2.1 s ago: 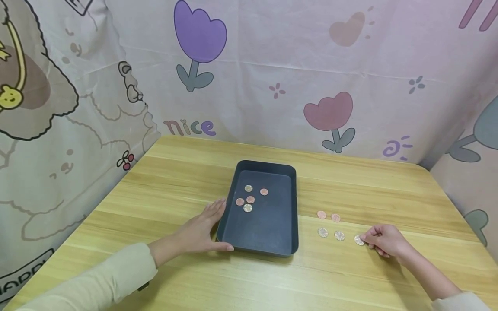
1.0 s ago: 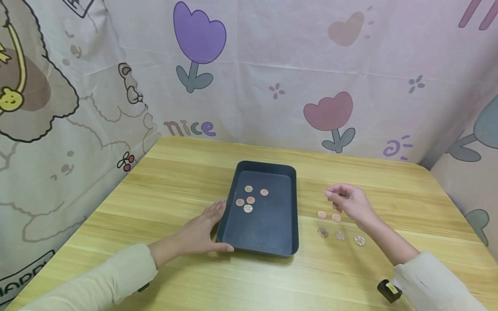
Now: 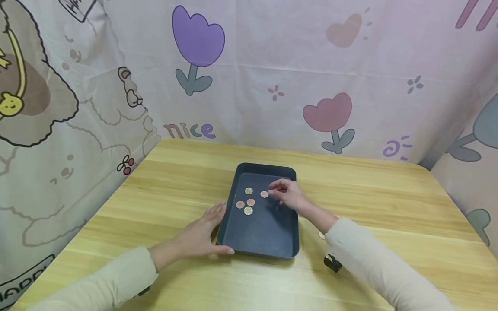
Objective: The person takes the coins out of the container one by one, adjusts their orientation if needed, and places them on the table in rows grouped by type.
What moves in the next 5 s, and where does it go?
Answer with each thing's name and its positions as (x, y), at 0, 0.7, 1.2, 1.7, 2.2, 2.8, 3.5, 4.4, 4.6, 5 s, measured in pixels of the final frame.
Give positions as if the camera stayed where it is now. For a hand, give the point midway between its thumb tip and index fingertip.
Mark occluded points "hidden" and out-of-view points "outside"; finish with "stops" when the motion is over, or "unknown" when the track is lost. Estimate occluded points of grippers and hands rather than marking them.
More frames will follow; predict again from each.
copper coin: (264, 194) (264, 194) (264, 195) (264, 196) (265, 195) (266, 194) (275, 194) (331, 209) (342, 212) (352, 219)
right hand: (265, 192) (259, 192) (259, 194) (258, 195) (260, 195) (264, 194) (274, 194) (332, 211) (342, 215) (354, 222)

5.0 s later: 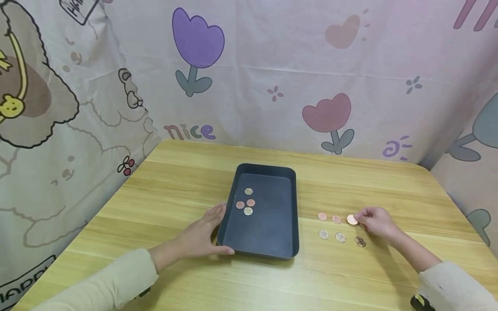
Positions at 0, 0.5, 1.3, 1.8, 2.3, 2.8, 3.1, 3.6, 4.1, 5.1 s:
gold coin: (248, 211) (248, 211) (248, 211) (248, 211) (248, 211) (248, 211) (248, 211) (248, 212) (249, 213) (282, 204)
right hand: (354, 222) (358, 226) (323, 202) (286, 199) (256, 204) (242, 208) (241, 211) (241, 213) (244, 214) (281, 205)

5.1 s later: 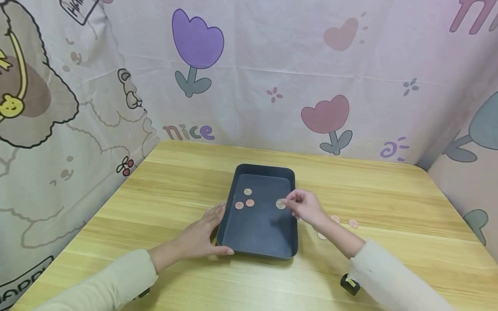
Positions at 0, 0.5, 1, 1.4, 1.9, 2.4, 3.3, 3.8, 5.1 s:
gold coin: (281, 204) (312, 211) (341, 222) (366, 235) (375, 244) (376, 245) hidden hidden (376, 245)
right hand: (280, 205) (311, 213) (342, 225) (367, 239) (379, 249) (379, 241) (309, 200) (272, 199) (243, 203)

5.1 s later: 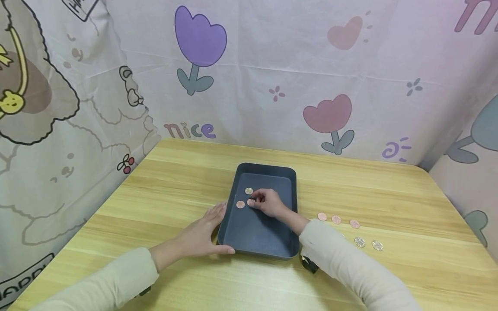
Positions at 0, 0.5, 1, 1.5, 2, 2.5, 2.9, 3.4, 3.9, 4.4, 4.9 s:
copper coin: (251, 202) (252, 203) (254, 206) (263, 203) (281, 204) (308, 206) (334, 211) (363, 218) (374, 229) stops
right hand: (245, 202) (246, 205) (250, 206) (260, 203) (279, 204) (307, 207) (333, 212) (362, 221) (376, 233) (378, 233) (351, 208)

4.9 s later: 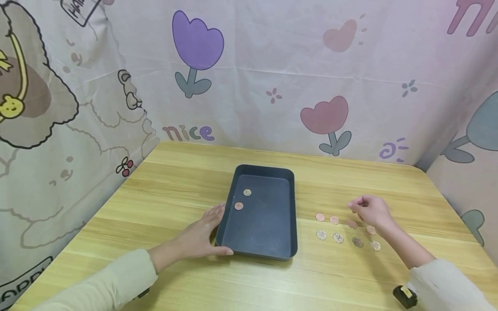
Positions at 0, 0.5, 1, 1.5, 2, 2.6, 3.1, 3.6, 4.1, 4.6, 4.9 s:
copper coin: (239, 206) (239, 206) (239, 206) (239, 206) (239, 206) (239, 206) (238, 209) (241, 212) (248, 212) (259, 207) (270, 206)
right hand: (348, 209) (309, 195) (269, 197) (245, 204) (237, 205) (233, 206) (232, 211) (235, 214) (244, 211) (257, 208) (268, 207)

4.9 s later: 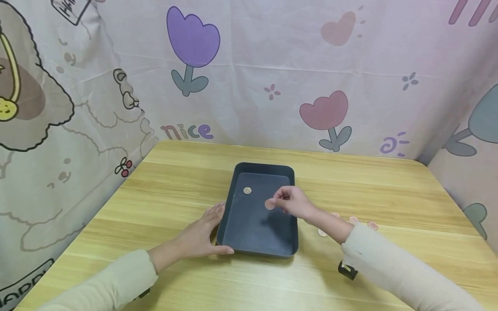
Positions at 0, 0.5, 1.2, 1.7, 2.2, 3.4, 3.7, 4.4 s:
copper coin: (270, 204) (293, 203) (331, 205) (365, 217) (390, 227) (392, 228) hidden hidden
right hand: (268, 205) (293, 204) (331, 207) (366, 219) (393, 232) (357, 194) (331, 188) (282, 184)

